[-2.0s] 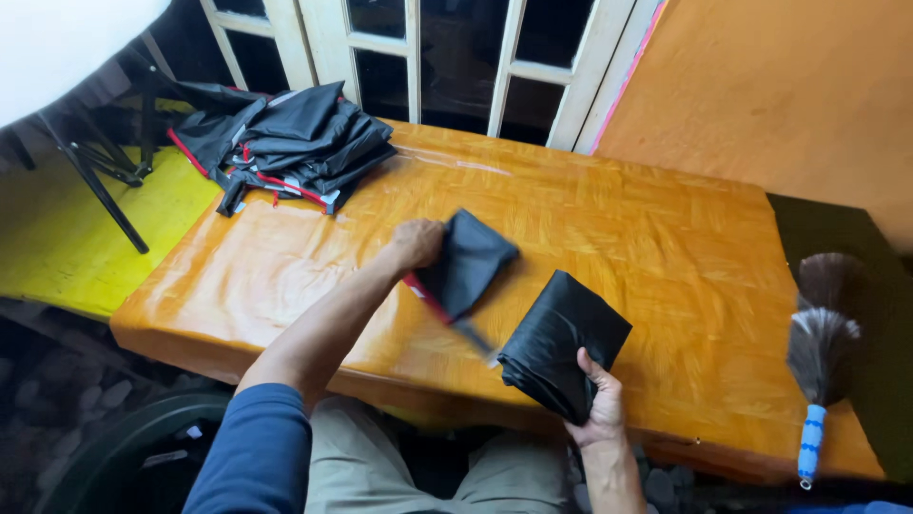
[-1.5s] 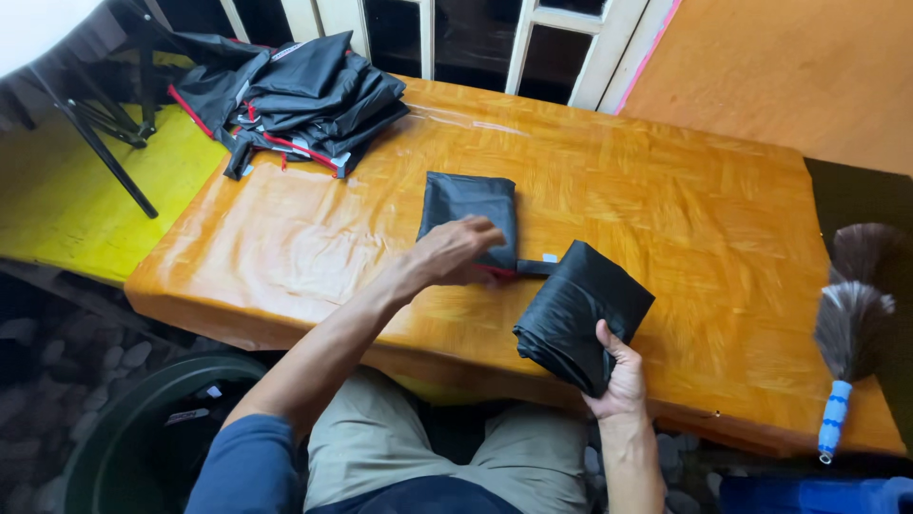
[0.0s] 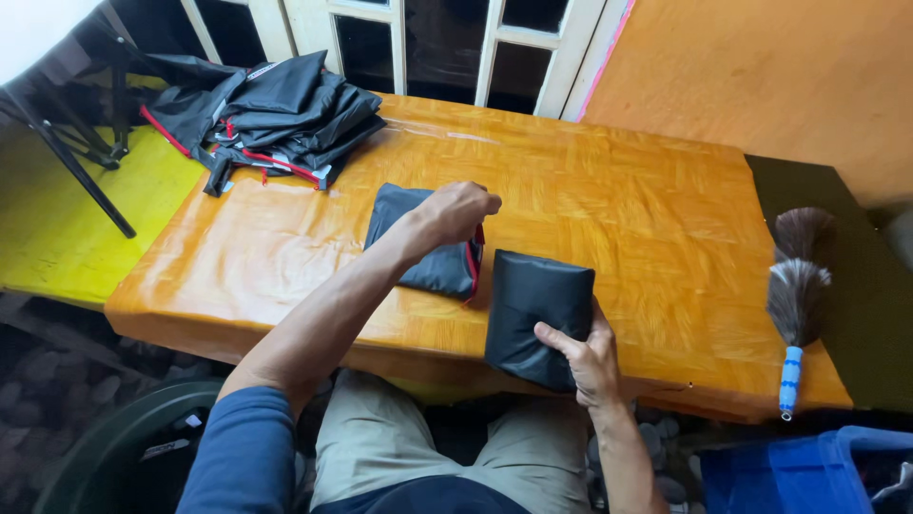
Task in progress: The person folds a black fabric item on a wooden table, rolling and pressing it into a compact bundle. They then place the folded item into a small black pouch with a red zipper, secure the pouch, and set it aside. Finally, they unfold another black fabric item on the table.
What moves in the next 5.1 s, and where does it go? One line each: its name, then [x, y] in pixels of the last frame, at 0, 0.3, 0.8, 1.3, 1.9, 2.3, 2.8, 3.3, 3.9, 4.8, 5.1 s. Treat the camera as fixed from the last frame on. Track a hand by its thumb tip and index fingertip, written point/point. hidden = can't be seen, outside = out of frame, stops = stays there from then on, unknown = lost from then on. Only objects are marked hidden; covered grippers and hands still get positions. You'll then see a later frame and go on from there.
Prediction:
folded black fabric bundle: [539, 317] [527, 308] [499, 298] [501, 279] [490, 289] [461, 282] [450, 281] [451, 288] [475, 327] stops
black pouch with red zipper: [425, 246] [412, 226] [416, 216] [457, 163] [452, 199] [415, 201] [413, 191] [417, 194] [423, 193] [400, 202] [405, 205]
left hand: [472, 219]/[485, 216] [463, 220]/[485, 200] [453, 210]/[462, 200] [498, 227]/[495, 229] [486, 233]/[488, 232] [452, 229]/[453, 229] [440, 233]/[447, 235] [430, 240]/[436, 238] [443, 241]/[445, 247] [420, 275]/[434, 247] [443, 262]/[445, 250]
right hand: [530, 321]/[560, 286] [516, 316]/[547, 279] [493, 316]/[520, 265] [496, 302]/[515, 246] [497, 303]/[511, 242] [460, 286]/[465, 249] [454, 282]/[459, 249] [454, 283]/[462, 244] [441, 286]/[460, 252] [446, 286]/[460, 255] [455, 285]/[470, 257]

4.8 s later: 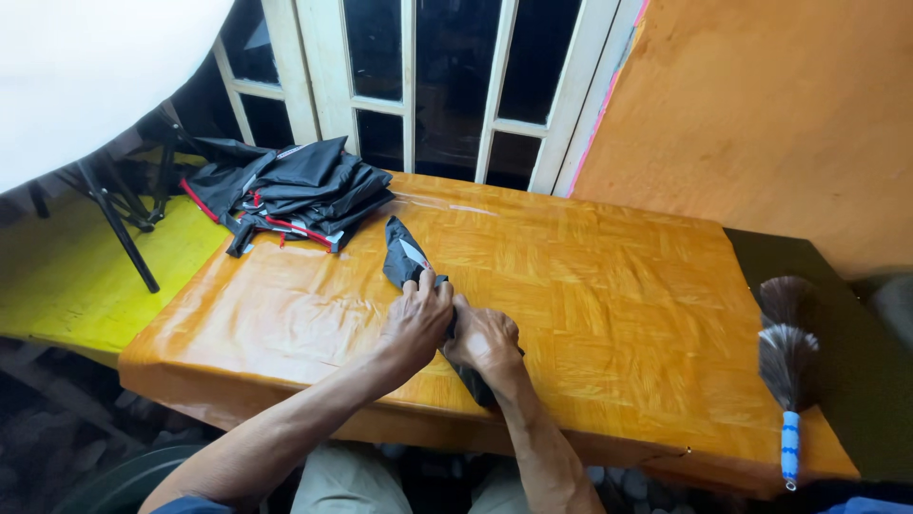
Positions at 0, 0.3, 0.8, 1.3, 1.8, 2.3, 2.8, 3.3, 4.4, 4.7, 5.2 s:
folded black fabric bundle: [474, 378] [476, 381] [499, 372] [503, 377] [504, 371] [506, 364] [507, 357] [506, 360] [505, 375] [502, 368] hidden
black pouch with red zipper: [408, 261] [414, 264] [458, 259] [510, 297] [535, 341] [536, 340] [514, 310] [513, 312] [513, 324] stops
left hand: [423, 331]/[437, 304] [445, 318]/[447, 307] [491, 320]/[469, 289] [495, 352]/[485, 326] [496, 387]/[496, 351] [505, 380]/[507, 341] [499, 359]/[500, 312] [485, 360]/[488, 322] [476, 355]/[469, 349] [489, 371]/[473, 346] [467, 362]/[466, 352]
right hand: [448, 341]/[461, 313] [456, 340]/[471, 315] [487, 333]/[508, 298] [515, 390]/[541, 320] [516, 395]/[542, 365] [521, 390]/[550, 366] [516, 370]/[531, 336] [519, 361]/[537, 352] [540, 370]/[549, 375] [519, 376]/[543, 368] [524, 380]/[545, 364]

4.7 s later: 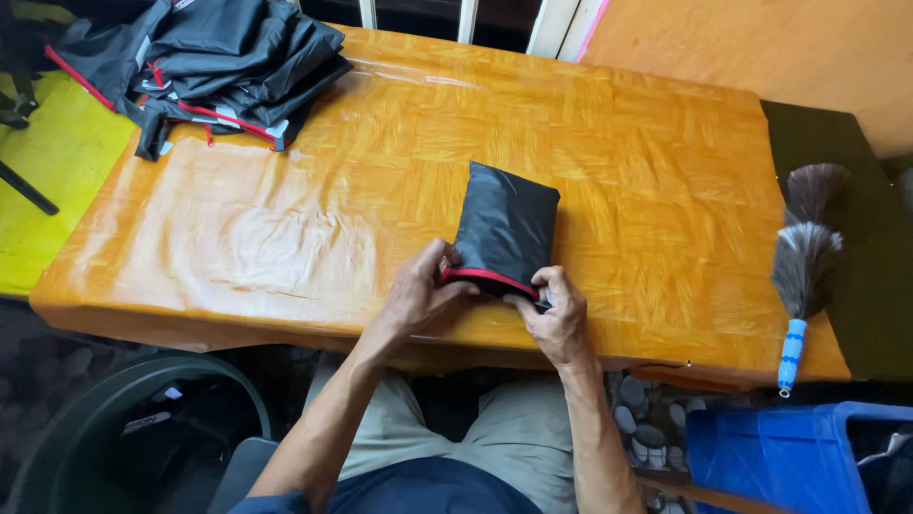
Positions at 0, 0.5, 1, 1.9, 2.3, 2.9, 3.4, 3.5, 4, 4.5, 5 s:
folded black fabric bundle: [489, 287] hidden hidden hidden [504, 239] [484, 232] [513, 242] [514, 221] [513, 212] [523, 238] [514, 253]
black pouch with red zipper: [504, 231] [500, 231] [488, 234] [479, 239] [492, 275] [483, 280] [496, 276] [495, 273] [496, 269] [501, 283] [503, 289]
left hand: [475, 290]/[455, 263] [449, 278]/[447, 269] [440, 284]/[441, 275] [448, 265]/[449, 256] [480, 272]/[477, 206] [494, 287]/[491, 235] [497, 262]/[490, 228] [502, 233]/[492, 216] [512, 221]/[500, 205] [511, 278]/[514, 260] [501, 289]/[501, 291]
right hand: [509, 293]/[537, 286] [515, 298]/[539, 282] [496, 210]/[523, 182] [495, 302]/[502, 255] [513, 278]/[527, 220] [482, 276]/[459, 250] [543, 290]/[571, 255] [547, 272]/[571, 246] [528, 250]/[537, 241] [517, 278]/[519, 264] [515, 298]/[520, 292]

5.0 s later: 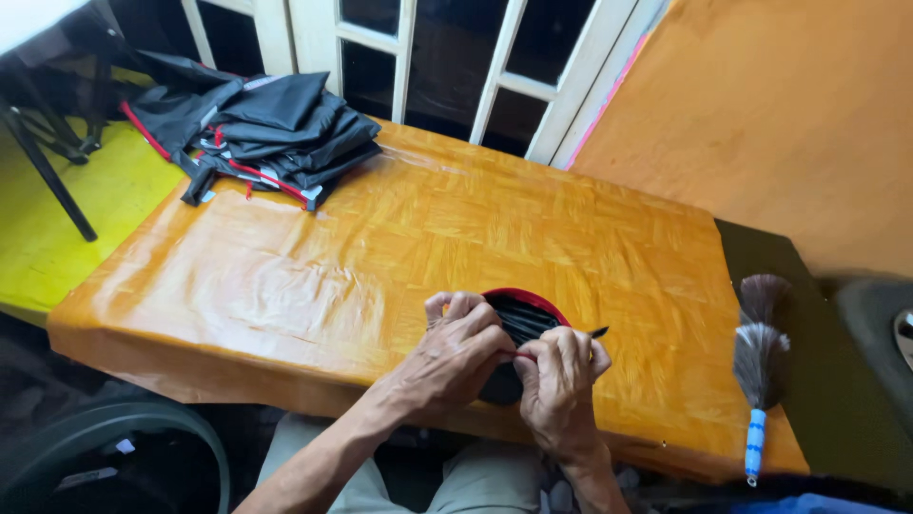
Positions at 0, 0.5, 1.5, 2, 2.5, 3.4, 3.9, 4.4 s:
folded black fabric bundle: [522, 320] [519, 323] [512, 332] [523, 341] [533, 349] hidden hidden hidden
black pouch with red zipper: [511, 350] [509, 352] [496, 350] [494, 367] [506, 358] [473, 336] [486, 313] [481, 321]
left hand: [511, 348]/[510, 350] [505, 357]/[505, 359] [474, 336]/[454, 273] [471, 330]/[444, 278] [479, 326]/[459, 282] [423, 283]/[418, 271] [482, 275]/[466, 254] [487, 304]/[483, 272]
right hand: [521, 358]/[522, 356] [519, 362]/[522, 365] [515, 348]/[531, 331] [452, 333]/[456, 339] [471, 311]/[465, 320] [543, 329]/[538, 334] [489, 296]/[493, 271] [492, 305]/[503, 287]

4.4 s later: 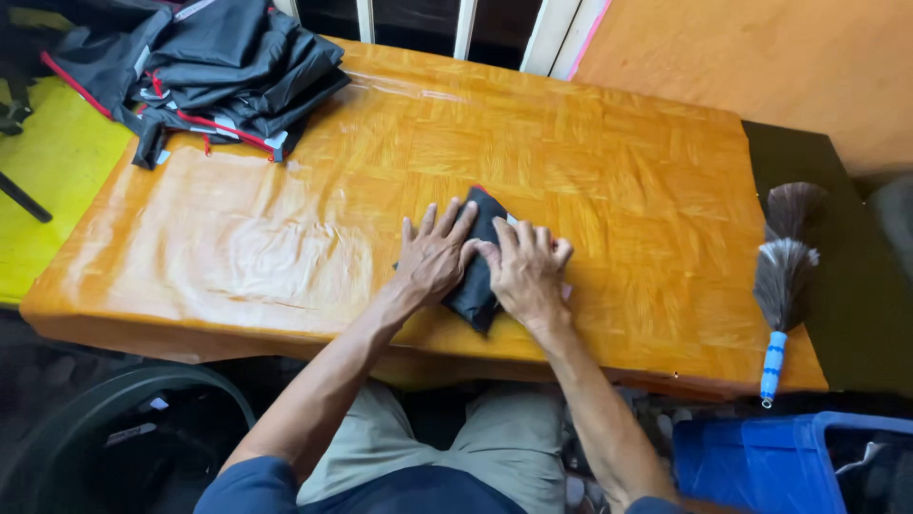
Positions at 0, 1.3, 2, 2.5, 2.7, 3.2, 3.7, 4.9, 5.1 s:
black pouch with red zipper: [476, 263] [473, 274] [484, 270] [485, 269] [497, 268] [491, 293] [503, 293] [478, 298] [482, 299]
left hand: [481, 244]/[475, 208] [471, 224]/[445, 183] [497, 266]/[477, 227] [500, 265]/[477, 226] [498, 256]/[473, 216] [479, 256]/[475, 221] [537, 314]/[502, 248] [460, 284]/[425, 245] [478, 320]/[431, 235]
right hand: [486, 245]/[497, 224] [482, 244]/[517, 221] [483, 228]/[483, 210] [504, 225]/[519, 207] [543, 232]/[537, 239] [497, 256]/[490, 234] [519, 253]/[524, 232] [473, 275]/[516, 238] [482, 284]/[519, 234]

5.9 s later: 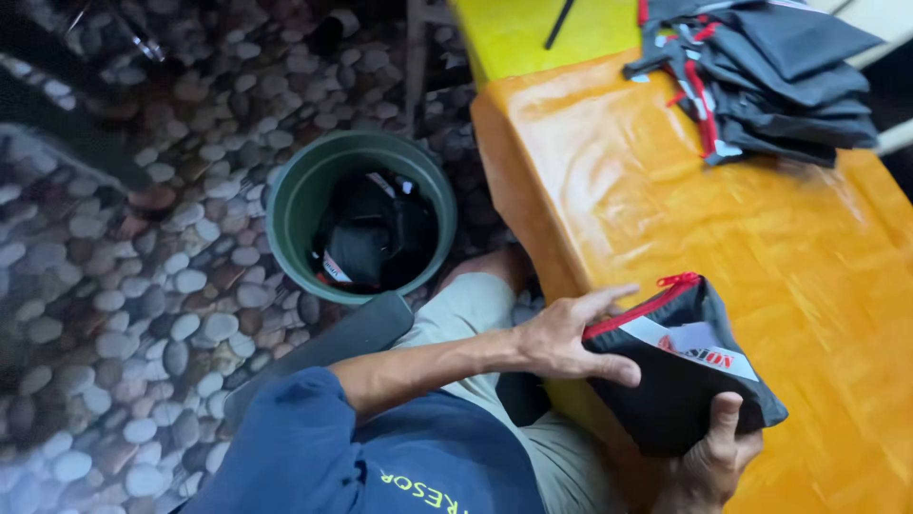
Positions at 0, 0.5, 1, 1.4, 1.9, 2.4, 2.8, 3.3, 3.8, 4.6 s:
black pouch with red zipper: [678, 366] [436, 239] [347, 220] [331, 215] [347, 271] hidden hidden hidden hidden hidden
left hand: [632, 373]/[640, 286] [411, 249]/[408, 234] [334, 226]/[330, 236] [329, 223]/[323, 243] [364, 308]/[358, 314] [569, 234]/[575, 229] [651, 359]/[694, 365] outside outside outside
right hand: [729, 395]/[738, 394] [459, 224]/[470, 223] [379, 226]/[387, 225] [386, 244]/[390, 243] [370, 298]/[373, 291] [499, 325]/[517, 313] outside outside outside outside

